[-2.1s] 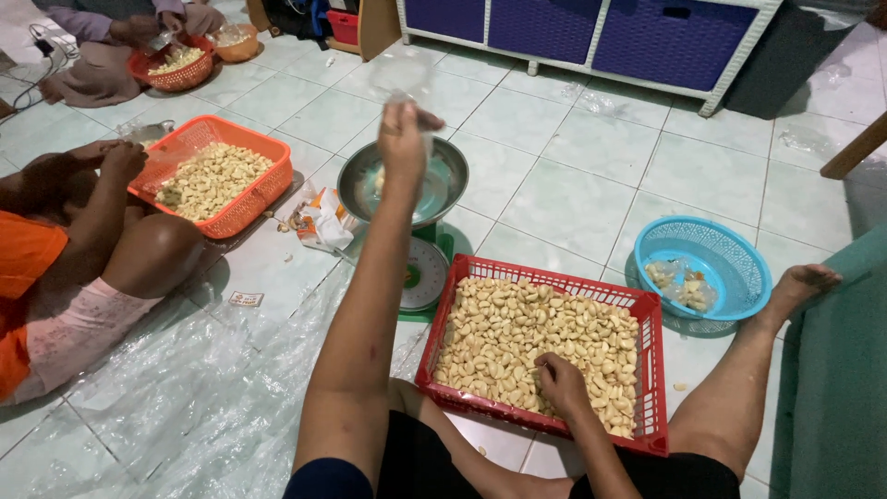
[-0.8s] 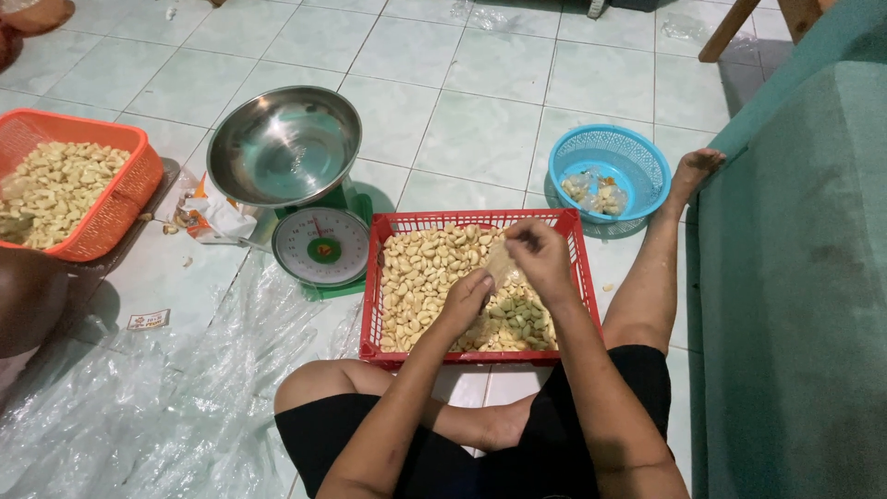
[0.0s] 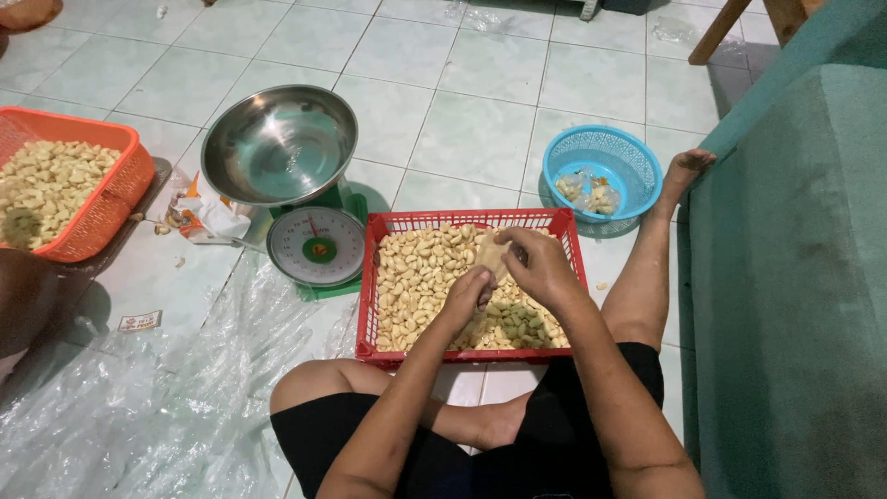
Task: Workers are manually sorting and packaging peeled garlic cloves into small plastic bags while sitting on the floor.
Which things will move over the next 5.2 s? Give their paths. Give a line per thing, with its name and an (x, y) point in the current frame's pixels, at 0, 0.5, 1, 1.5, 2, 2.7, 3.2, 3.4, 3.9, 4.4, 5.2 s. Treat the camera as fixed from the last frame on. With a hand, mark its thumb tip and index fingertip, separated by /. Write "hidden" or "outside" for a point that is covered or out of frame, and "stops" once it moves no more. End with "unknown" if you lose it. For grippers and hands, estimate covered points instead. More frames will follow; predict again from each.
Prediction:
small clear bag of garlic cloves: (489, 263) (488, 271) (484, 277) (492, 275) (549, 346) (493, 306) (479, 311) (469, 312) (466, 307) (465, 308) (463, 319)
left hand: (485, 272)/(493, 284) (499, 279)/(505, 288) (488, 276)/(483, 275) (513, 256)/(508, 245) (515, 291)/(511, 284) (477, 260)/(479, 248) (474, 287)/(474, 280) (472, 282)/(472, 275) (464, 285)/(464, 281) (461, 283)/(466, 292) (456, 297)/(456, 290)
right hand: (504, 254)/(496, 237) (485, 291)/(458, 268) (515, 258)/(502, 251) (488, 294)/(488, 283) (499, 283)/(503, 278) (481, 270)/(482, 254) (484, 281)/(482, 271) (474, 294)/(479, 271) (472, 288)/(468, 284) (474, 291)/(475, 283) (467, 305)/(469, 302)

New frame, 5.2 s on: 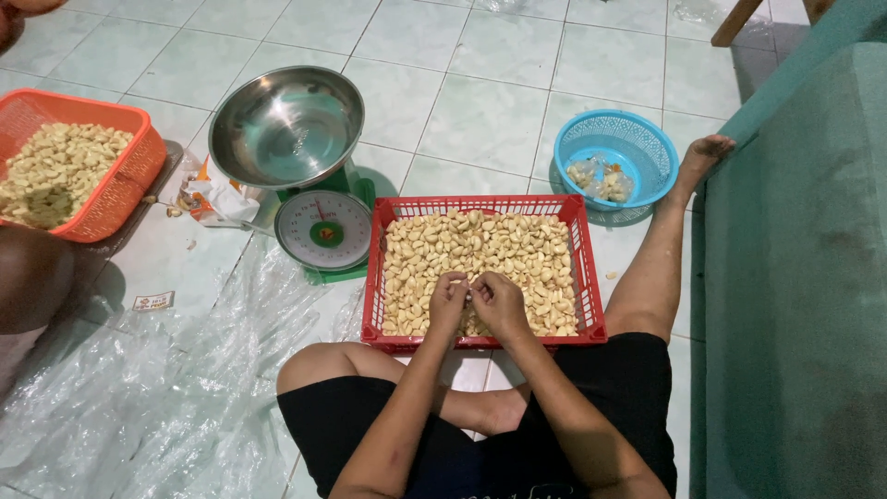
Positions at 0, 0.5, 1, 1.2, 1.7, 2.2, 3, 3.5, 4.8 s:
small clear bag of garlic cloves: (470, 305) (482, 306) (482, 306) (483, 307) (495, 296) (530, 282) (632, 184) (642, 180) (642, 180)
left hand: (463, 283)/(463, 276) (486, 302)/(481, 304) (477, 290)/(495, 290) (481, 296)/(488, 294) (494, 291)/(498, 280) (491, 298)/(485, 271) (466, 309)/(465, 304) (463, 293)/(468, 288) (357, 235)/(352, 240)
right hand: (474, 291)/(476, 288) (477, 286)/(478, 281) (474, 292)/(476, 286) (478, 295)/(478, 288) (492, 275)/(493, 264) (560, 248)/(557, 240) (647, 205)/(641, 201) (605, 226)/(597, 219) (538, 280)/(530, 276)

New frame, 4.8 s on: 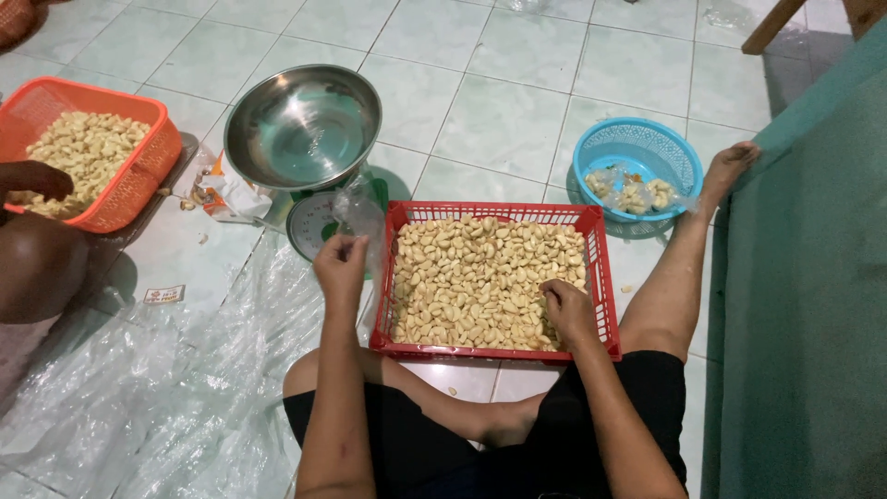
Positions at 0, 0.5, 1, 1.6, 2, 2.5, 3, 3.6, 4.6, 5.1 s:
long clear plastic bag: (355, 215) (454, 268) (439, 267) (467, 259) (522, 289) (505, 294) (493, 270) (497, 289) stops
left hand: (367, 240)/(362, 245) (453, 246)/(454, 259) (403, 228)/(397, 223) (370, 238)/(378, 244) (508, 299)/(496, 272) (485, 265)/(485, 264) (476, 265)/(474, 264) (474, 267)/(472, 267) (512, 294)/(504, 286) (494, 287)/(472, 294)
right hand: (549, 292)/(541, 287) (466, 324)/(480, 269) (488, 313)/(474, 304) (565, 285)/(564, 270) (549, 282)/(560, 261) (516, 300)/(517, 274) (506, 291)/(504, 285) (500, 289)/(508, 264) (486, 301)/(501, 269) (520, 291)/(514, 279)

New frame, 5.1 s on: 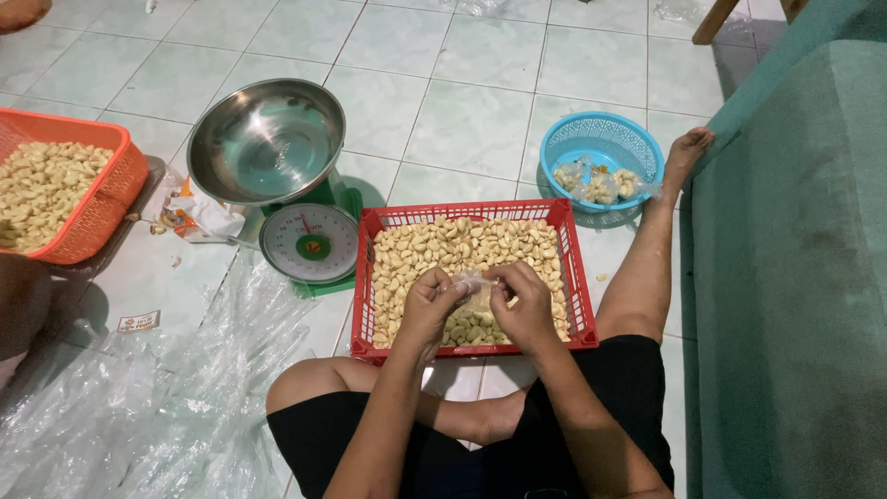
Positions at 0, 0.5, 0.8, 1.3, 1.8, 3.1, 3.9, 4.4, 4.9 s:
long clear plastic bag: (470, 288) (470, 297) (455, 278) (470, 272) (468, 289) (469, 296) (468, 290) (469, 291) (464, 284)
left hand: (467, 284)/(446, 293) (451, 289)/(453, 280) (457, 286)/(453, 278) (452, 289)/(451, 278) (474, 300)/(463, 281) (467, 304)/(459, 288) (450, 288)/(446, 277) (460, 304)/(454, 285) (448, 297)/(463, 276)
right hand: (494, 285)/(487, 274) (496, 288)/(488, 277) (475, 291)/(471, 284) (474, 291)/(476, 279) (485, 282)/(480, 279) (479, 304)/(478, 295) (484, 275)/(479, 276) (476, 288)/(476, 276) (473, 291)/(464, 284)

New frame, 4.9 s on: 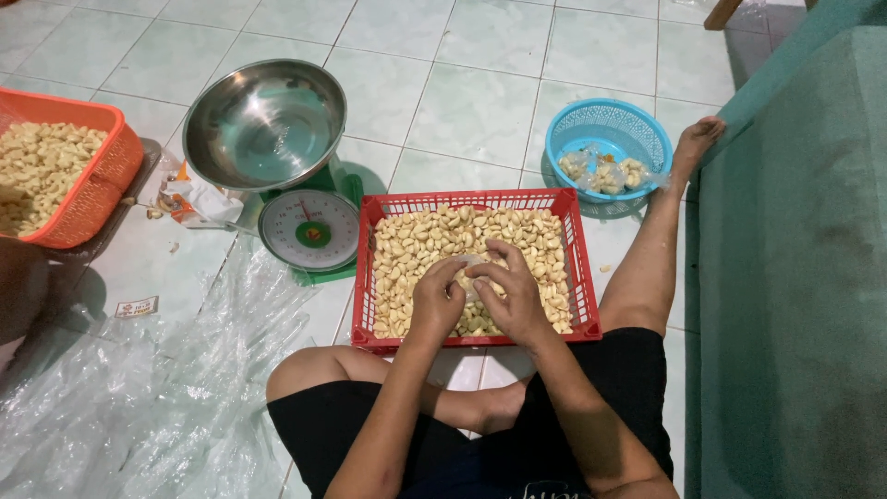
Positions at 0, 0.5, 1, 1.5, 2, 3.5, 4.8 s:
long clear plastic bag: (468, 273) (456, 273) (419, 271) (412, 275) (410, 274) (460, 293) (445, 289)
left hand: (452, 286)/(468, 265) (438, 285)/(453, 268) (406, 284)/(405, 268) (399, 289)/(398, 271) (405, 285)/(398, 267) (454, 304)/(454, 283) (439, 298)/(437, 276)
right hand: (478, 280)/(469, 272) (493, 267)/(483, 250) (440, 306)/(441, 267) (453, 332)/(445, 311) (465, 333)/(457, 308) (488, 252)/(472, 253) (506, 286)/(521, 270)

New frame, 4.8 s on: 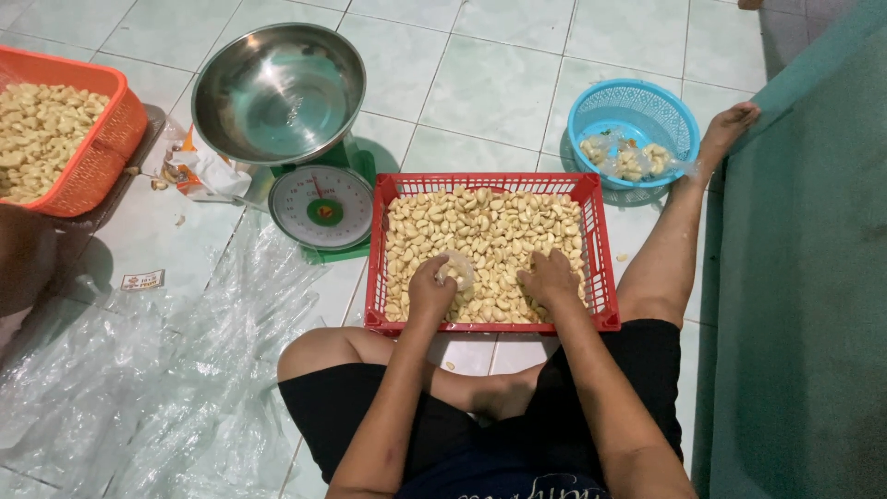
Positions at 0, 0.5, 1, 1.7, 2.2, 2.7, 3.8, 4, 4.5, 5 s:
long clear plastic bag: (456, 273) (455, 276) (458, 273) (453, 271) (450, 269) (449, 268) (481, 272) (480, 272) stops
handful of peeled garlic cloves: hidden hidden hidden hidden (498, 301) (503, 292) (509, 256) (508, 257) (523, 253) (523, 256)
left hand: (450, 282)/(448, 259) (452, 289)/(450, 265) (453, 286)/(452, 261) (449, 282)/(444, 256) (448, 282)/(439, 254) (447, 279)/(440, 255) (479, 284)/(478, 257) (480, 286)/(480, 258) (472, 283)/(472, 255) (467, 281)/(467, 254)
right hand: (517, 271)/(532, 255) (493, 296)/(510, 284) (493, 302)/(498, 290) (486, 312)/(495, 295) (492, 312)/(495, 302) (495, 308)/(496, 298) (527, 228)/(510, 231) (526, 230)/(511, 233) (535, 222)/(524, 228) (526, 237)/(517, 239)

